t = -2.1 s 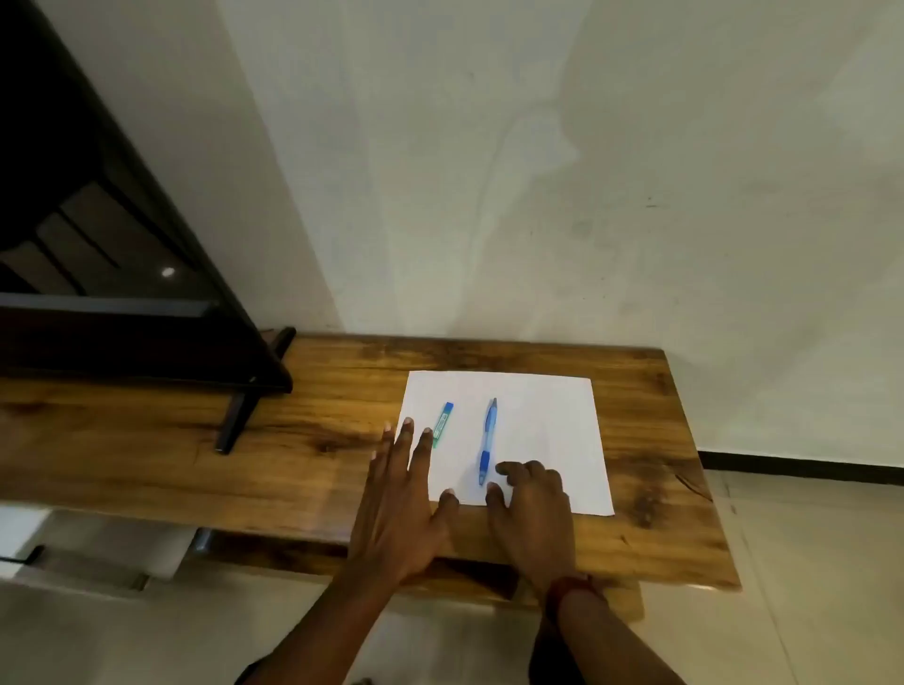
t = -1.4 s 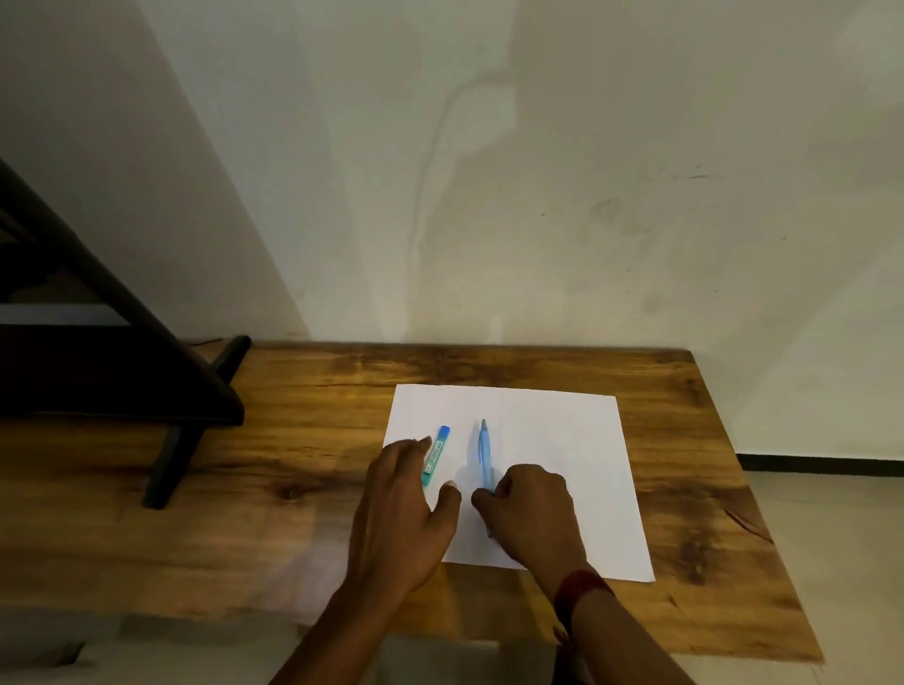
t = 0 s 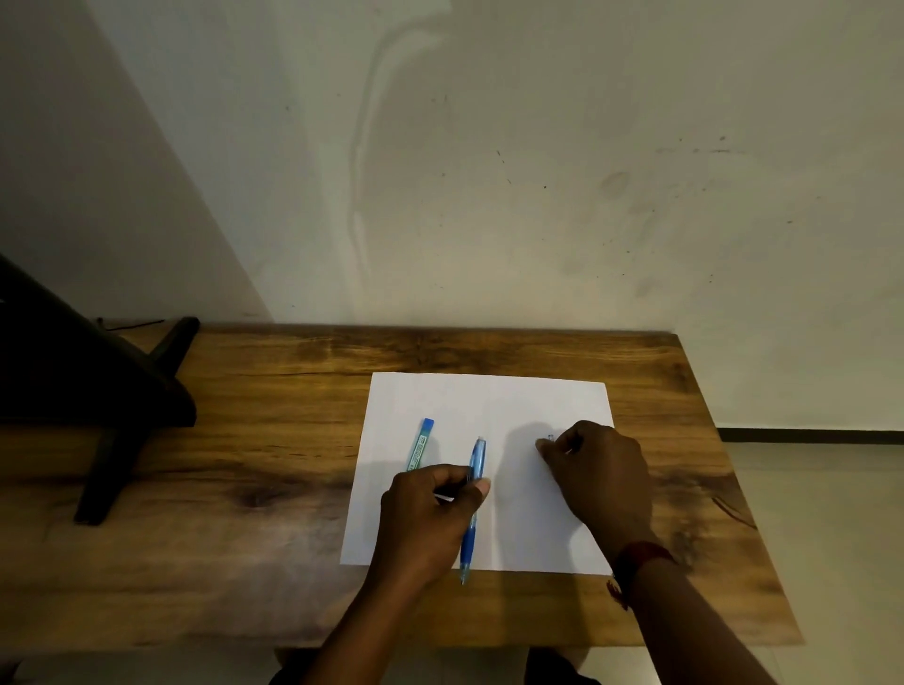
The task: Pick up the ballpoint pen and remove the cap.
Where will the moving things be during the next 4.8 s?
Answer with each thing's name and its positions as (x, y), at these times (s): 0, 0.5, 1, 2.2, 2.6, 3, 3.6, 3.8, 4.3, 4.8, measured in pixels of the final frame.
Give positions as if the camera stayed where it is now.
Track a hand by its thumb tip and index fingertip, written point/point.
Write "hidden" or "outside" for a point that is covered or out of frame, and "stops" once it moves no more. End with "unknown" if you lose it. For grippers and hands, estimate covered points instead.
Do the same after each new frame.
blue pen (mechanical pencil): (472, 511) (477, 516) (479, 518) (463, 472) (447, 471) (435, 477) (450, 479) (456, 475) (423, 440) (451, 461)
small translucent blue pen cap: (549, 438) (546, 446) hidden hidden hidden hidden hidden hidden (540, 445) (510, 447)
left hand: (488, 475)/(481, 473) (490, 478)/(485, 474) (492, 479)/(484, 476) (494, 457)/(490, 453) (478, 454)/(470, 445) (474, 454)/(462, 453) (492, 452)/(479, 449) (495, 451)/(485, 448) (435, 431)/(449, 443) (453, 441)/(457, 459)
right hand: (541, 437)/(554, 452) (543, 443)/(560, 457) (548, 442)/(552, 436) (506, 476)/(495, 473) (521, 477)/(515, 460) (533, 471)/(531, 441) (498, 476)/(496, 474) (507, 470)/(504, 466) (543, 443)/(544, 432) (552, 429)/(552, 425)

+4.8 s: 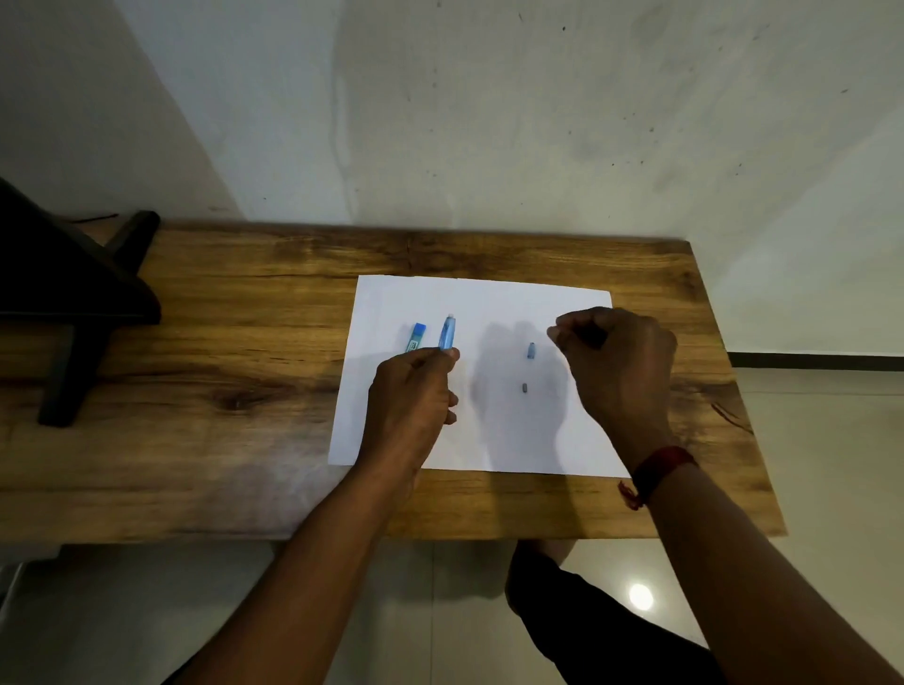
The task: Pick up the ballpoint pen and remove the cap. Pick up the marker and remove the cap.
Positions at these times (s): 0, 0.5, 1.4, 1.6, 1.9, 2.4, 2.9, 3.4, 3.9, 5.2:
blue pen (mechanical pencil): (445, 346) (459, 378) (466, 388) (454, 360) stops
teal marker-like lead tube: (412, 343) (412, 343) (410, 350) (410, 355) (424, 347) (427, 363) (353, 358) (354, 360) (371, 359) (436, 368)
square blue tube cap: (420, 329) (420, 329) (419, 330) (419, 331) (440, 324) (454, 342) (457, 311) (401, 390) stops
left hand: (446, 344)/(450, 364) (459, 347)/(454, 351) (423, 346)/(399, 355) (422, 350)/(402, 357) (428, 347)/(412, 351) (434, 370)/(421, 358) (377, 367)/(362, 363) (380, 370)/(360, 368) (397, 367)/(377, 367) (391, 364)/(374, 360)
right hand: (552, 332)/(552, 328) (447, 389)/(447, 402) (462, 379)/(476, 389) (460, 370)/(474, 376) (481, 334)/(484, 336) (460, 337)/(447, 342) (464, 305)/(458, 301) (394, 395)/(396, 376) (417, 370)/(413, 360) (440, 384)/(454, 373)

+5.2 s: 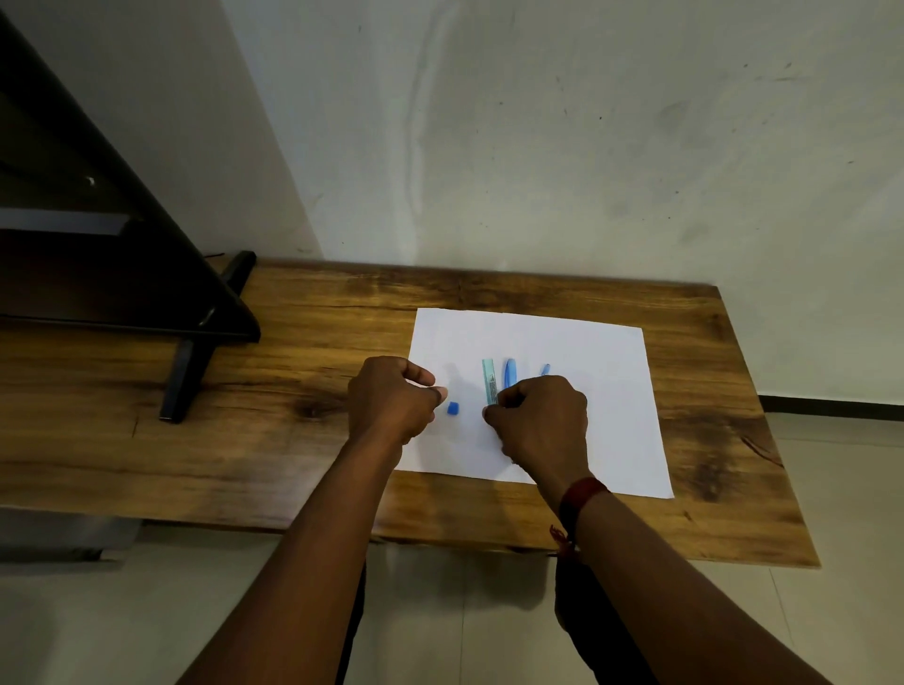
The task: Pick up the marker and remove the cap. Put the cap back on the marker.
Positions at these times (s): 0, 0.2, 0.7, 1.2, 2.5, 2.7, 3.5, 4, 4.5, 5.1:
teal marker-like lead tube: (490, 386) (484, 393) (471, 401) (461, 395) (454, 367) (447, 361) (425, 345) (417, 344) (411, 345) (450, 360)
square blue tube cap: (453, 408) (453, 408) (453, 408) (453, 408) (453, 408) (453, 408) (453, 408) (453, 408) (464, 395) (478, 377)
left hand: (446, 385)/(431, 380) (449, 388)/(438, 387) (460, 392)/(455, 398) (470, 390)/(462, 384) (458, 339)/(443, 324) (442, 337)/(425, 332) (423, 351)/(423, 365) (413, 345)/(411, 363) (408, 348)/(403, 363) (444, 366)/(439, 365)
right hand: (488, 404)/(500, 396) (483, 411)/(494, 405) (467, 419)/(480, 409) (471, 399)/(479, 385) (475, 412)/(470, 397) (489, 407)/(486, 393) (478, 401)/(491, 374) (482, 387)/(505, 367) (449, 401)/(455, 385) (484, 363)/(476, 363)

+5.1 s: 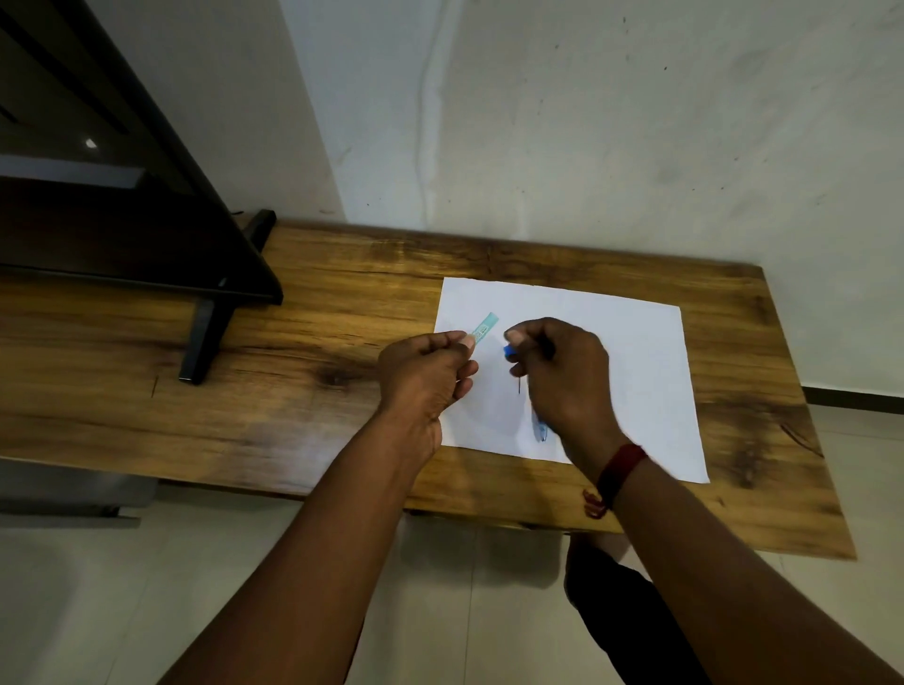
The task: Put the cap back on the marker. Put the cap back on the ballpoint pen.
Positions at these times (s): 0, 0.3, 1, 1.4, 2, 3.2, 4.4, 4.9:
blue pen (mechanical pencil): (538, 421) (538, 421) (538, 421) (538, 421) (538, 421) (538, 421) (565, 373) (573, 390)
teal marker-like lead tube: (480, 332) (526, 345) (553, 365) (525, 364) (479, 364) stops
square blue tube cap: (508, 350) (556, 344) (576, 361) (524, 335) (482, 342) (486, 350) stops
thin pencil lead: (518, 386) (518, 386) (518, 386) (518, 386) (518, 386) (519, 382) (623, 339) hidden
left hand: (474, 338)/(468, 336) (514, 348)/(511, 341) (539, 365)/(538, 356) (535, 378)/(529, 364) (488, 371)/(467, 352) (492, 379)/(468, 361) (553, 370)/(535, 380) (546, 399)/(537, 395)
right hand: (516, 336)/(508, 335) (568, 339)/(562, 329) (586, 359)/(581, 348) (542, 336)/(536, 317) (521, 377)/(532, 358) (513, 384)/(521, 366) (622, 320)/(623, 326) (622, 330)/(616, 327)

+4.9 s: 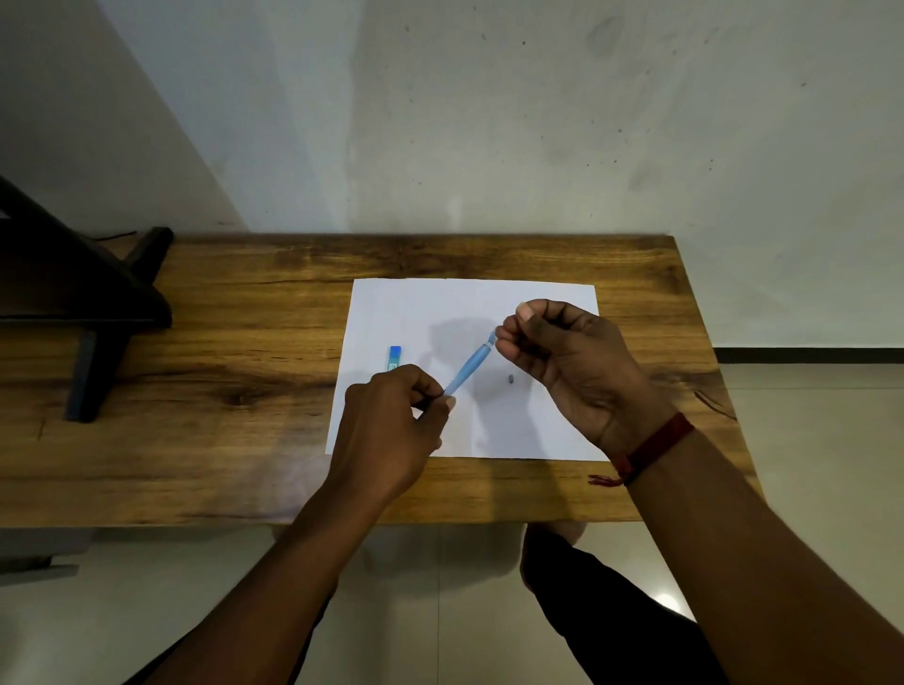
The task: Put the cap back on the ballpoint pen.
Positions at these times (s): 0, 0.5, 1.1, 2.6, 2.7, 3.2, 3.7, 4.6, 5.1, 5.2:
blue pen (mechanical pencil): (453, 387) (443, 393) (440, 395) (426, 357) (430, 358) (435, 372) (438, 374) (427, 379) (426, 368) (430, 370)
tiny gray eraser plug: (510, 379) (510, 379) hidden (502, 382) (501, 378) (494, 358) (486, 332) (474, 348) (439, 314) (444, 317)
left hand: (453, 395)/(443, 392) (447, 395)/(436, 394) (447, 396)/(436, 396) (445, 362)/(426, 355) (447, 365)/(430, 357) (447, 373)/(436, 358) (446, 375)/(437, 355) (434, 383)/(426, 364) stops
right hand: (518, 317)/(514, 314) (496, 323)/(496, 308) (488, 333)/(486, 315) (509, 370)/(518, 373) (514, 367)/(520, 373) (509, 319)/(505, 304) (498, 334)/(489, 322) (482, 342)/(475, 340) (511, 330)/(520, 320) (497, 326)/(512, 315)

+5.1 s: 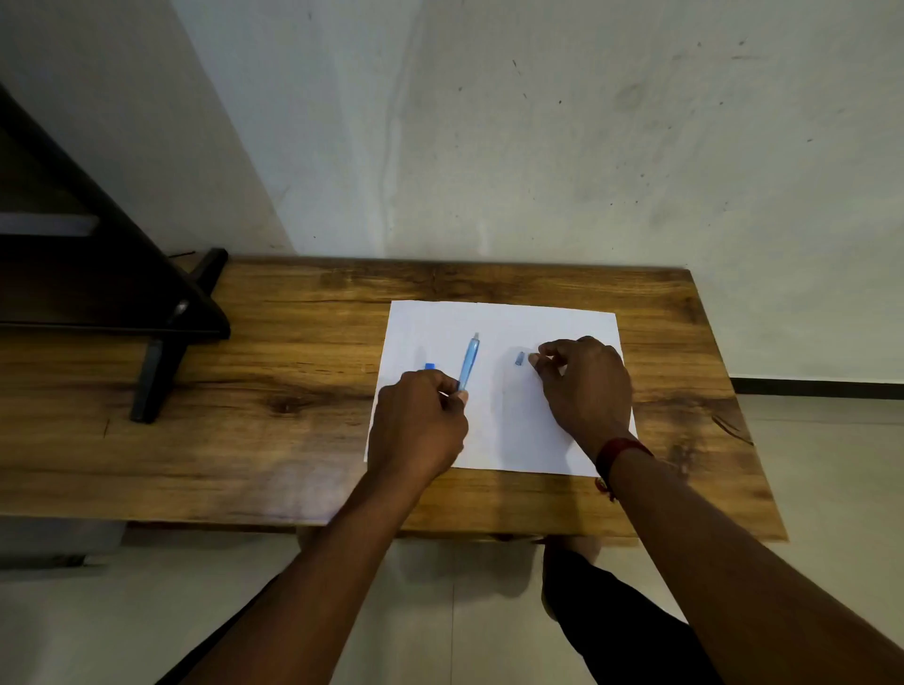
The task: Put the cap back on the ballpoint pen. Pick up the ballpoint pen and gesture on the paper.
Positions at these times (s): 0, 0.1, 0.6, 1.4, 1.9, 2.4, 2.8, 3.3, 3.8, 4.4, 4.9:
blue pen (mechanical pencil): (462, 384) (465, 386) (469, 384) (488, 377) (487, 379) (499, 376) (505, 366) (525, 366) (540, 394) (520, 369) (584, 348)
small translucent blue pen cap: (520, 359) (520, 359) (515, 344) (518, 330) (524, 332) (514, 320) (517, 321) (527, 300) (536, 340) (530, 309) (633, 289)
left hand: (465, 393)/(460, 385) (469, 394)/(462, 386) (475, 391)/(465, 381) (496, 384)/(483, 370) (492, 384)/(482, 367) (507, 375)/(495, 362) (513, 384)/(501, 370) (474, 378)/(450, 364) (440, 399)/(417, 386) (448, 392)/(434, 380) (459, 404)/(405, 367)
right hand: (539, 352)/(546, 343) (525, 349)/(539, 339) (517, 337)/(521, 334) (524, 324)/(522, 316) (560, 293)/(521, 324) (513, 324)/(510, 308) (504, 372)/(501, 375) (525, 370)/(526, 362) (536, 389)/(540, 388) (519, 365)/(517, 351) (635, 280)/(588, 311)

